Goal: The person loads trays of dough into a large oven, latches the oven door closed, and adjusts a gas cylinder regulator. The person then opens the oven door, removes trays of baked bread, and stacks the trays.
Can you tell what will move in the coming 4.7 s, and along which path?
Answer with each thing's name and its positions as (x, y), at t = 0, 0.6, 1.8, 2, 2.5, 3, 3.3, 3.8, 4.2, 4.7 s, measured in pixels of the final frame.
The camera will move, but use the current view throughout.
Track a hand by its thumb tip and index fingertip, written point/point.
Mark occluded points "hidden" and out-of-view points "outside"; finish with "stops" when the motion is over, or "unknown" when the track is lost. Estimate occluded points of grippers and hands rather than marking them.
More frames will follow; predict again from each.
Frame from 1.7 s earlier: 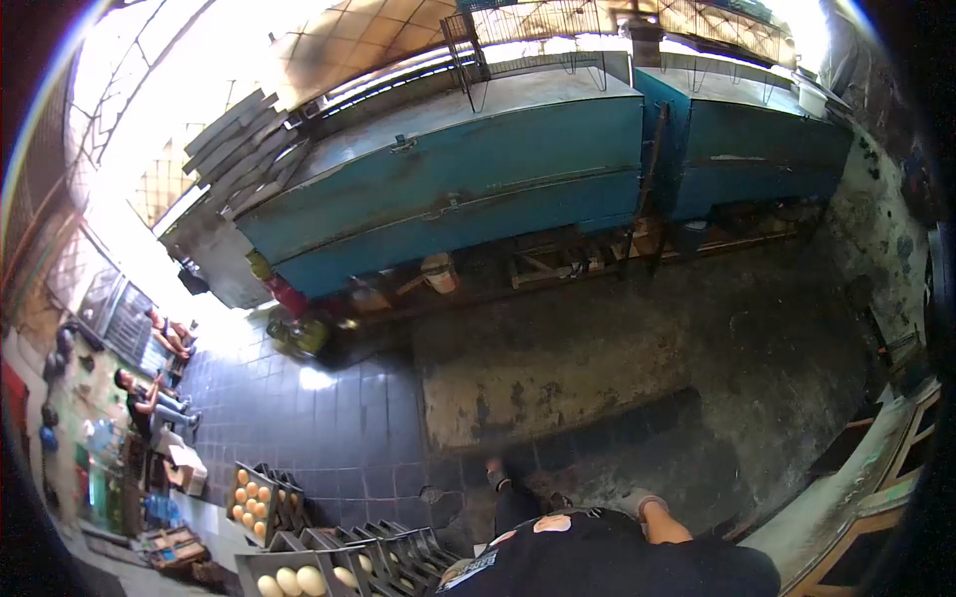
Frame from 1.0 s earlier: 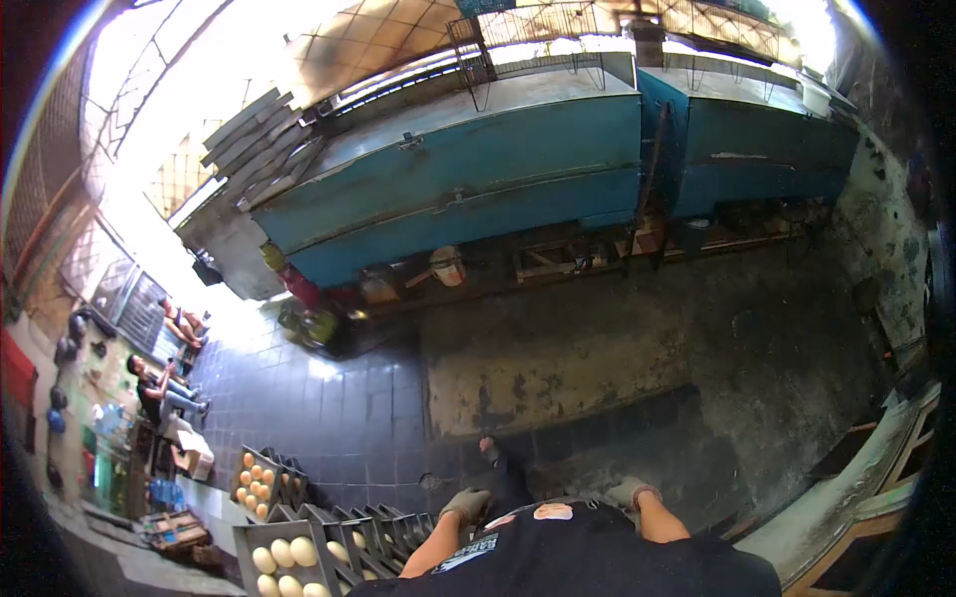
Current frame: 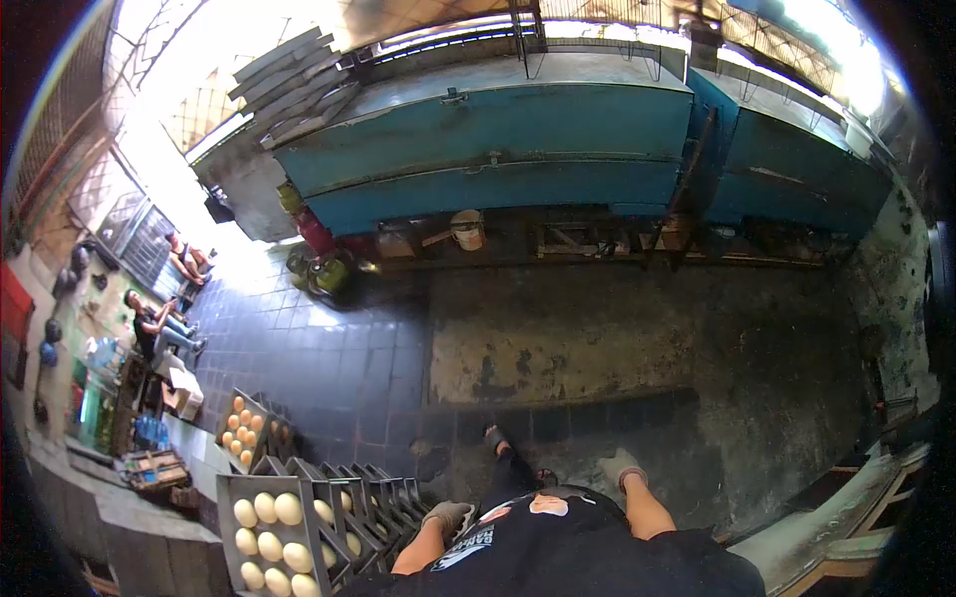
left hand: (473, 509)/(471, 511) (457, 490)/(452, 495) (464, 486)/(458, 491) (468, 484)/(468, 493) (469, 489)/(469, 497) stops

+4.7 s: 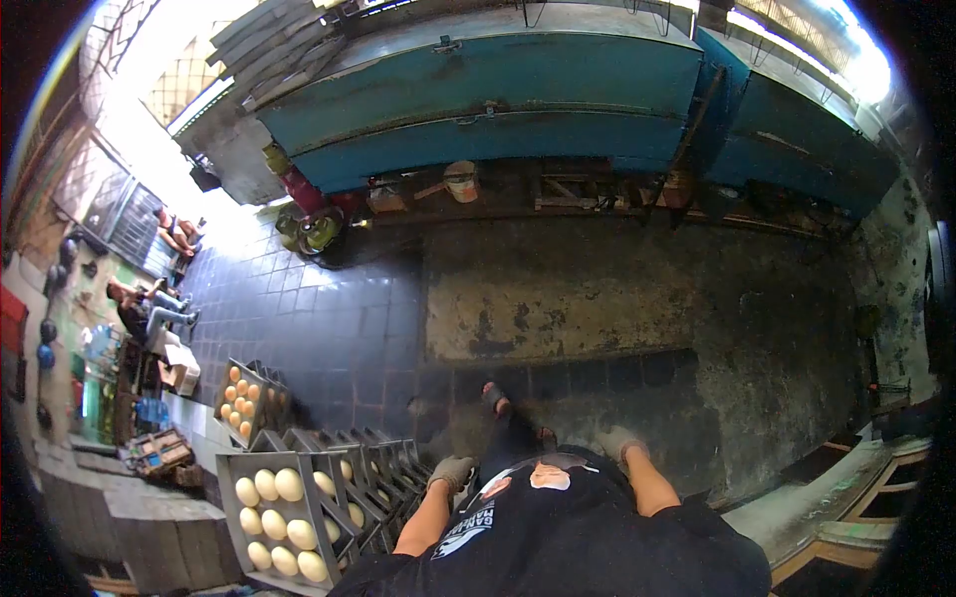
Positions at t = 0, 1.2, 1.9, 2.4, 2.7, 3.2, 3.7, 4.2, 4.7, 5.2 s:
left hand: (475, 461)/(471, 467) (469, 466)/(465, 467) (459, 444)/(458, 448) (470, 462)/(466, 463) (471, 463)/(468, 464) (466, 447)/(465, 452) (466, 453)/(464, 458) (455, 457)/(454, 455) (408, 387)/(408, 393) (363, 325)/(365, 331)
right hand: (596, 436)/(607, 435) (594, 436)/(605, 432) (581, 415)/(593, 414) (589, 432)/(602, 429) (592, 435)/(607, 432) (588, 425)/(600, 418) (587, 430)/(601, 423) (579, 418)/(587, 415) (516, 337)/(526, 337) (434, 212)/(447, 214)

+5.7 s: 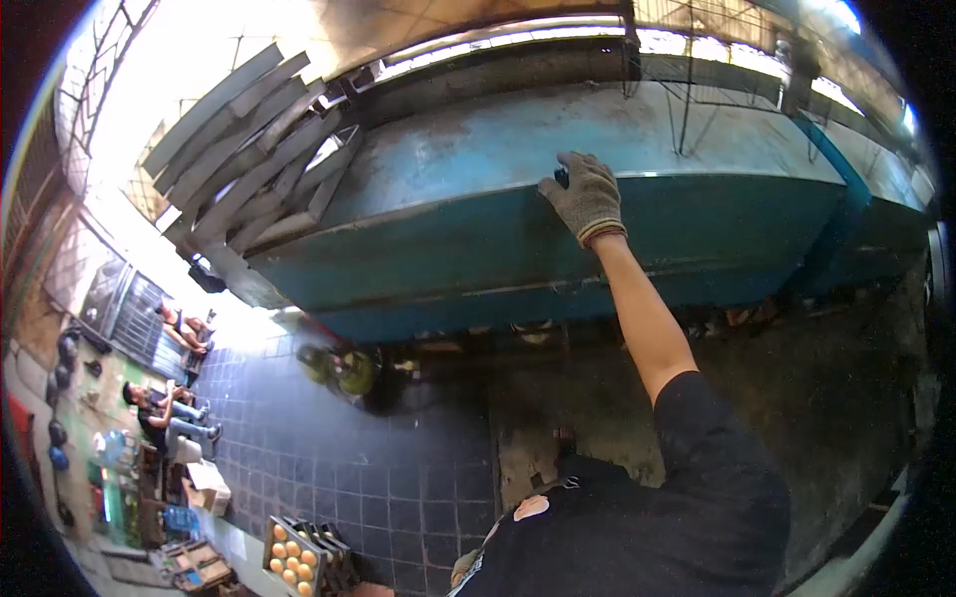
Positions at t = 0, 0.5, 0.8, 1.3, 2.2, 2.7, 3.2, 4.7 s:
upper teal oven door: (553, 236) (534, 255) (542, 317) (545, 297) (565, 262) stops
lower teal oven door: (550, 304) (550, 304) (550, 304) (550, 304) (550, 304) (552, 301) (515, 333) (576, 331)
left hand: (490, 544)/(487, 540) (485, 443)/(482, 446) (484, 459)/(485, 468) (480, 431)/(482, 437) (480, 452)/(479, 447) (437, 404)/(439, 410) (457, 336)/(460, 325) (498, 364)/(495, 356)
right hand: (553, 179)/(568, 161) (547, 191)/(554, 180) (559, 259)/(560, 242) (550, 221)/(556, 200) (557, 243)/(566, 220) (578, 288)/(580, 287) (505, 353)/(515, 354) (582, 381)/(592, 371)

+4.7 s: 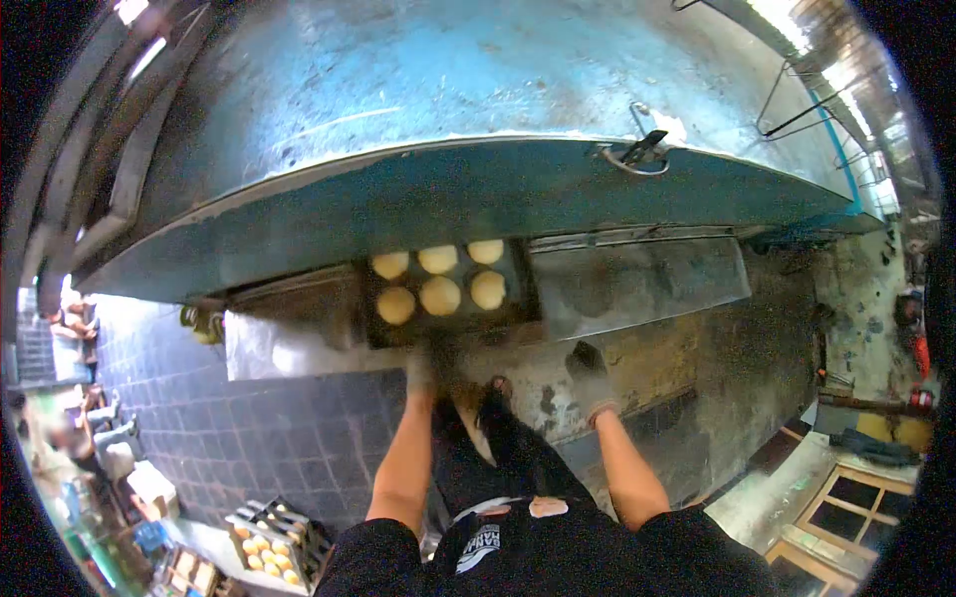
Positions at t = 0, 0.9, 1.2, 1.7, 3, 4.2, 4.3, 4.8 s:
lower teal oven door: (550, 296) (514, 294) (513, 257) (233, 297) stops
gas regulator with pink knob: hidden hidden hidden hidden (153, 348) (223, 326) stops
left hand: (455, 353)/(446, 335) (378, 326)/(384, 309) (364, 260)/(369, 244) (354, 452)/(352, 447) (166, 413)/(165, 403) (222, 328)/(220, 318) stops
right hand: (564, 365)/(571, 347) (574, 266)/(577, 250) (585, 261)/(583, 235) (574, 370)/(566, 344) (198, 394)/(210, 386) (233, 331)/(243, 329) stops

